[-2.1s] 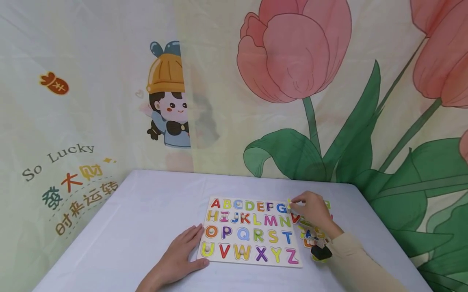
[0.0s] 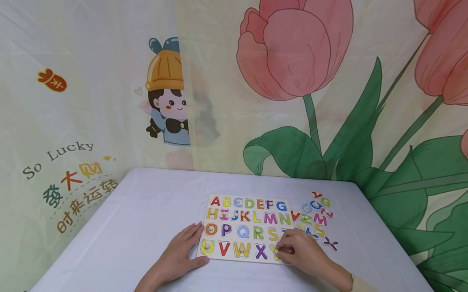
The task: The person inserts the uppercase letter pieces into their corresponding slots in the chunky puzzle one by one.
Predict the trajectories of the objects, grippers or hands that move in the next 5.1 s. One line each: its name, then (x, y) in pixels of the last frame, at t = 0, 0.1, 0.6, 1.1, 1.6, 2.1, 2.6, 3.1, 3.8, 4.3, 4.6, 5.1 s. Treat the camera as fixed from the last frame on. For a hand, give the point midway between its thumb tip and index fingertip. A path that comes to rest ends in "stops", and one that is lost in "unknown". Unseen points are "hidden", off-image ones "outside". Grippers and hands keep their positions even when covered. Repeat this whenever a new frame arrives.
red letter V piece: (295, 216) (295, 216) (295, 216) (295, 216) (294, 213) (265, 225) (235, 240) (223, 249) stops
right hand: (274, 255) (273, 255) (290, 225) (294, 217) (293, 214) (264, 226) (232, 240) (221, 248) (220, 249) (247, 234) (290, 217) (306, 210)

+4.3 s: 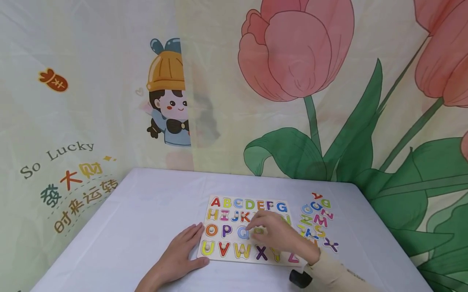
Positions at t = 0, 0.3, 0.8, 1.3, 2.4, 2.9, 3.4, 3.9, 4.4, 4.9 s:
light blue letter Q piece: (307, 208) (307, 209) (308, 209) (307, 209) (252, 226) (244, 231) stops
right hand: (247, 235) (291, 218) (306, 211) (305, 212) (249, 228) (241, 234) (239, 234) (239, 234) (284, 198) (317, 192)

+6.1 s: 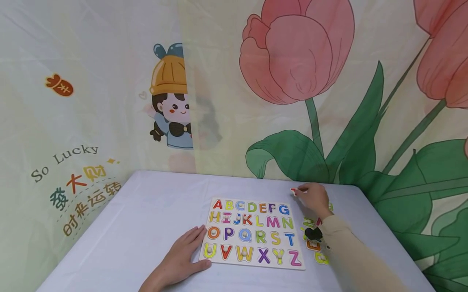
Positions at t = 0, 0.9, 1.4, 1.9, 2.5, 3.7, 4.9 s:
red letter A piece: (295, 191) (231, 198) (220, 203) stops
right hand: (297, 192) (230, 198) (218, 202) (216, 204) (215, 204) (215, 204) (317, 210)

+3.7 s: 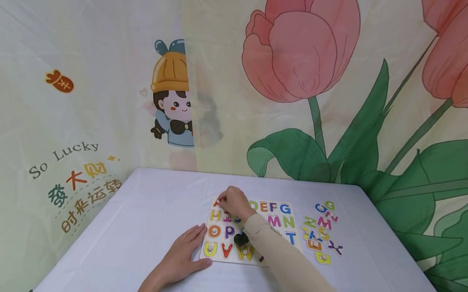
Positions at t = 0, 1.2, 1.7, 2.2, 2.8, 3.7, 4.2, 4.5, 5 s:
blue letter G piece: (321, 208) (321, 208) (320, 208) (305, 207) (285, 207) stops
right hand: (216, 203) (318, 209) (319, 211) (303, 209) (284, 209) (282, 208) (305, 204) (325, 206) (332, 206)

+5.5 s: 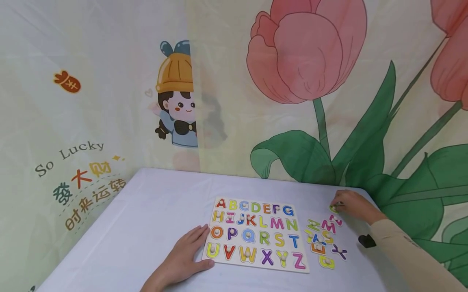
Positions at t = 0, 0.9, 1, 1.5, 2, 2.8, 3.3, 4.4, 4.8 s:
green letter D piece: (334, 208) (315, 209) (315, 209) (315, 209) (315, 208) (294, 203) (262, 206) (256, 206) (255, 207)
right hand: (333, 211) (315, 210) (315, 210) (314, 208) (314, 210) (294, 203) (261, 206) (254, 207) (253, 207)

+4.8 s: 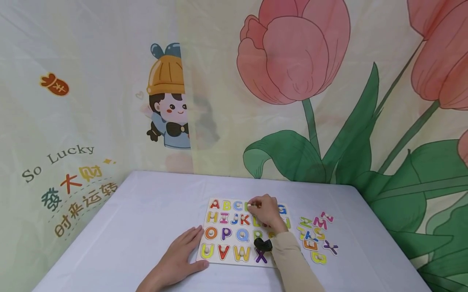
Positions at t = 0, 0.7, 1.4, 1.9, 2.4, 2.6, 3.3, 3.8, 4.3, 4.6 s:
green letter N piece: (306, 222) (306, 222) (306, 222) (305, 222) (304, 221) (303, 221) (285, 221) stops
right hand: (247, 206) (260, 200) (304, 219) (305, 222) (305, 221) (303, 221) (285, 218) (284, 220) (282, 222) (281, 223)

